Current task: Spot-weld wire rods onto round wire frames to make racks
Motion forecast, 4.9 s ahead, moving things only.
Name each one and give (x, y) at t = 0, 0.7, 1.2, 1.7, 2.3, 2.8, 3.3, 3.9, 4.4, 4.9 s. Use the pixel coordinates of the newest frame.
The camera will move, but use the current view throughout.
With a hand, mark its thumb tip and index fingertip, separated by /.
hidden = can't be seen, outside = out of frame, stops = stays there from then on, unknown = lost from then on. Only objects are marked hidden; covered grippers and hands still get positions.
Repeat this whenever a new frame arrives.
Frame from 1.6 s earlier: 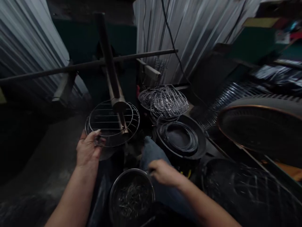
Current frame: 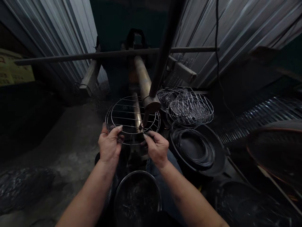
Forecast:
short wire rod: hidden hidden hidden hidden (165, 172) (155, 145) (140, 136) (142, 134) (142, 131) hidden
left hand: (122, 127)/(113, 125) (123, 121)/(115, 121) (120, 118)/(112, 117) (120, 121)/(112, 116) (119, 128)/(108, 126) (124, 128)/(113, 125) (123, 127)/(113, 123) (122, 125)/(113, 121) (123, 122)/(113, 119) unknown
right hand: (145, 135)/(143, 134) (144, 130)/(143, 130) (138, 203)/(136, 199) (144, 210)/(138, 203) (163, 174)/(162, 170) (160, 148)/(154, 148) (140, 140)/(138, 139) (142, 136)/(140, 134) (143, 133)/(142, 132) (141, 152)/(137, 148)

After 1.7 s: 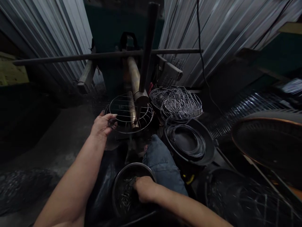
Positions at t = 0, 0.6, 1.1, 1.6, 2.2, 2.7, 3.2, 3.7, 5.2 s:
round wire rack: (129, 113) (126, 115) (128, 113) (125, 113) (126, 112) (127, 111) (124, 114) (122, 117) (124, 113)
short wire rod: hidden (158, 160) (148, 136) (135, 129) (136, 126) (137, 124) hidden hidden hidden
left hand: (116, 115)/(109, 112) (115, 122)/(105, 121) (120, 121)/(110, 119) (118, 120)/(109, 117) (118, 118)/(109, 115) (119, 116)/(110, 114) unknown
right hand: (141, 197)/(135, 192) (156, 162)/(155, 159) (152, 139)/(148, 139) (135, 132)/(133, 132) (136, 128)/(135, 127) (137, 125)/(136, 126) (136, 143)/(132, 140) (137, 189)/(134, 191) (136, 129)/(134, 129)

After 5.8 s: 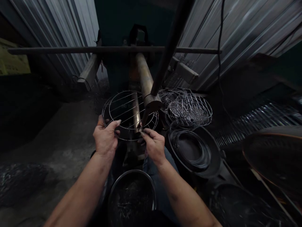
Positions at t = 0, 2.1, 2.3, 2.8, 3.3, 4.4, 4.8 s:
round wire rack: (130, 114) hidden (133, 117) (129, 116) (130, 115) (133, 117) (135, 120)
short wire rod: hidden hidden (156, 162) (140, 133) (141, 131) (140, 132) hidden
right hand: (141, 132)/(140, 131) (176, 182)/(170, 185) (160, 164)/(154, 164) (140, 136)/(138, 134) (142, 133)/(140, 133) (142, 134)/(140, 134) (138, 211)/(135, 207)

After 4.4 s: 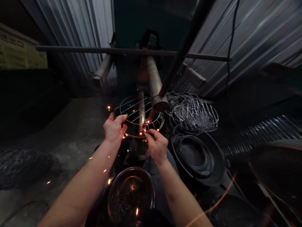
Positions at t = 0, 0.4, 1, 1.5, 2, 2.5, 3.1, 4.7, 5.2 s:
short wire rod: hidden hidden hidden (164, 175) (147, 134) (146, 131) (147, 128) hidden hidden
left hand: (128, 115)/(119, 116) (124, 113)/(117, 108) (123, 123)/(113, 116) (128, 122)/(119, 119) (128, 121)/(118, 118) (126, 119)/(117, 116) (127, 116)/(118, 114) (126, 111)/(117, 105) (125, 113)/(118, 109)
right hand: (147, 132)/(145, 132) (136, 207)/(133, 203) (174, 188)/(169, 191) (165, 173)/(164, 169) (148, 136)/(145, 134) (146, 133)/(145, 134) (147, 130)/(146, 131) (130, 204)/(129, 199) (132, 209)/(130, 201)

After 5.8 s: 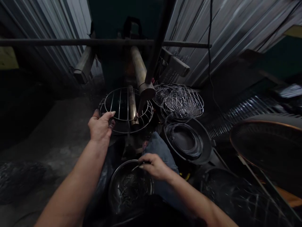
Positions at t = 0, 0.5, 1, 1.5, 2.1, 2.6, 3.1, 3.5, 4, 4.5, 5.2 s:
round wire rack: (126, 110) (127, 109) (125, 107) (126, 107) (128, 107) (129, 109) (121, 115) (120, 112) stops
short wire rod: (137, 167) (138, 127) (137, 123) (137, 123) (138, 121) hidden hidden hidden hidden hidden hidden
left hand: (114, 112)/(103, 111) (118, 114)/(107, 113) (117, 112)/(106, 111) (117, 111)/(107, 109) (119, 109)/(108, 110) (113, 103)/(106, 100) (107, 118)/(93, 114) (107, 117)/(98, 113) (107, 117)/(97, 115) (106, 119)/(96, 116) (109, 119)/(99, 118)
right hand: (141, 166)/(137, 164) (142, 129)/(137, 130) (139, 125)/(137, 125) (138, 125)/(138, 127) (138, 120)/(138, 122) (135, 192)/(131, 189) (155, 173)/(154, 174) (169, 169)/(164, 163) (175, 177)/(165, 175) (177, 173)/(169, 165) (178, 178)/(171, 176)

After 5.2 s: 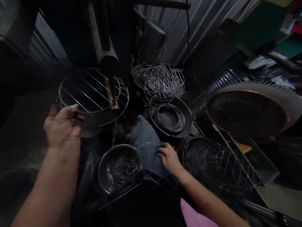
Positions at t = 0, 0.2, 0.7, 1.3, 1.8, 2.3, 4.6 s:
short wire rod: hidden hidden (117, 115) (115, 110) (114, 107) (114, 105) hidden
left hand: (78, 108)/(65, 108) (79, 108)/(66, 107) (82, 106)/(70, 106) (84, 103)/(71, 101) (85, 100)/(74, 100) (84, 97)/(73, 98) (73, 107)/(62, 106)
right hand: (163, 153)/(157, 153) (164, 154)/(159, 154) (119, 116)/(118, 116) (116, 110)/(115, 110) (115, 107)/(115, 108) (114, 106)/(115, 107) (140, 136)/(138, 137)

